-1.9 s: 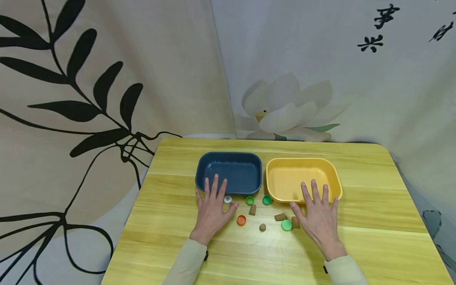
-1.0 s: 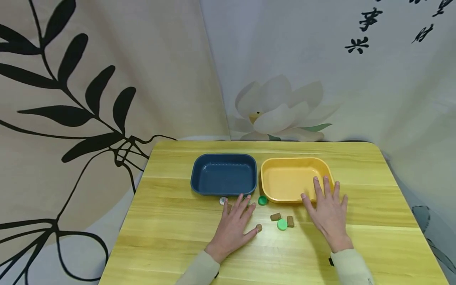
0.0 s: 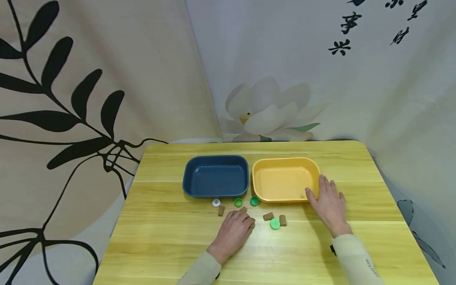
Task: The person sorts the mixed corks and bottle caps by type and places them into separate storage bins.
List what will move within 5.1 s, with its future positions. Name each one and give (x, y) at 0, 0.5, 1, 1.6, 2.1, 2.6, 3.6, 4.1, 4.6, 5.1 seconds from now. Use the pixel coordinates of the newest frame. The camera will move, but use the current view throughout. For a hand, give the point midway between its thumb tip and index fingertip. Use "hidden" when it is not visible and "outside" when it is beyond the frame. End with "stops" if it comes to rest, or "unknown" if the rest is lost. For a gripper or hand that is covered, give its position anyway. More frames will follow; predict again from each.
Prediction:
brown cork: (256, 213) (261, 196) (271, 186) (273, 192) stops
brown cork: (283, 220) (283, 220) (283, 220) (283, 220) (283, 220) (283, 220) (283, 220) (283, 220) (285, 222) (292, 209)
left hand: (249, 224) (257, 197) (268, 184) (270, 183) (263, 185) (255, 188) unknown
right hand: (310, 182) (310, 182) (310, 183) (310, 182) (310, 183) (308, 182) (280, 219) (278, 221) (281, 221) (287, 208)

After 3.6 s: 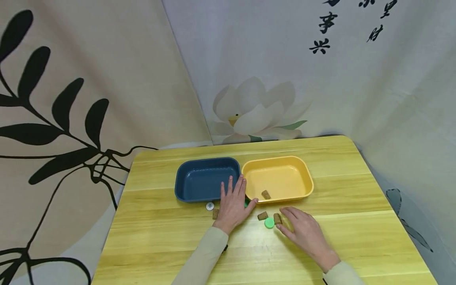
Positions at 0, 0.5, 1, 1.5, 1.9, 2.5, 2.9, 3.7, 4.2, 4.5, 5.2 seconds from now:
brown cork: (277, 219) (277, 219) (279, 220) (285, 207) (283, 191) (274, 182) (270, 182) (257, 177) stops
right hand: (275, 218) (272, 219) (276, 219) (280, 207) (279, 191) (269, 181) (266, 181) (275, 177) (282, 189) (281, 195) (261, 216)

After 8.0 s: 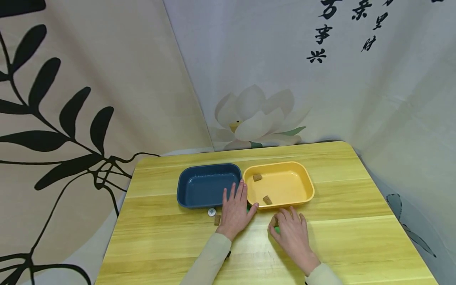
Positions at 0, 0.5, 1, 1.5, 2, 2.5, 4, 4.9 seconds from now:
brown cork: (274, 222) (273, 217) (282, 193) (281, 182) (276, 191) (289, 202) stops
right hand: (269, 225) (269, 217) (277, 194) (276, 183) (275, 181) (292, 184) (303, 187) (306, 187)

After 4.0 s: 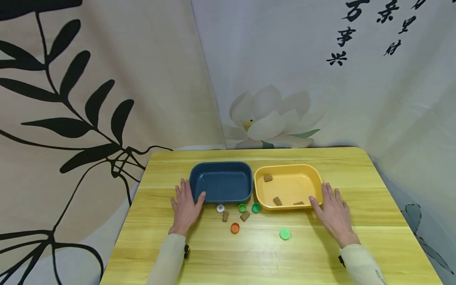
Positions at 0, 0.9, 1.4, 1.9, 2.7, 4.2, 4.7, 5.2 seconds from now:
light green bottle cap: (285, 234) (285, 234) (285, 234) (285, 234) (286, 236) (237, 211) (227, 198) (226, 184)
left hand: (192, 187) (201, 189) (240, 204) (280, 232) (280, 235) (234, 209) (224, 197) (223, 183)
right hand: (314, 190) (317, 190) (317, 190) (318, 191) (319, 192) (254, 194) (249, 197) (249, 196)

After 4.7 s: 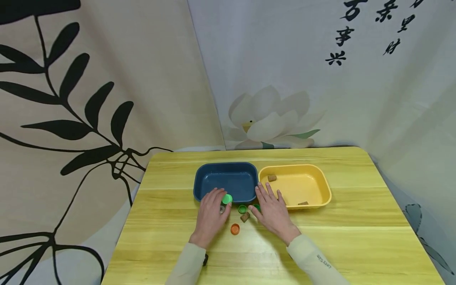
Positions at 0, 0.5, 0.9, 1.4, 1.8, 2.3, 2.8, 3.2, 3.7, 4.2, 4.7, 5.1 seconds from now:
light green bottle cap: (227, 199) (226, 185) (228, 181) (229, 183) stops
left hand: (224, 198) (223, 184) (225, 179) (226, 182) (225, 183) (223, 178) (218, 189) (214, 202) (223, 221) (235, 229) (232, 231) (226, 226)

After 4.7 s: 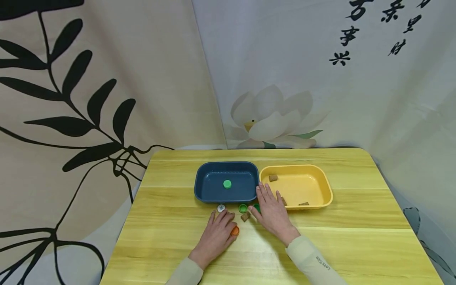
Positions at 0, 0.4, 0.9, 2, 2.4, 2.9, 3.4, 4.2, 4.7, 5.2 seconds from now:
orange bottle cap: (235, 231) (230, 225) (220, 199) (219, 185) stops
left hand: (232, 231) (227, 225) (217, 199) (215, 182) (214, 190) (220, 201) (218, 208) (223, 217) stops

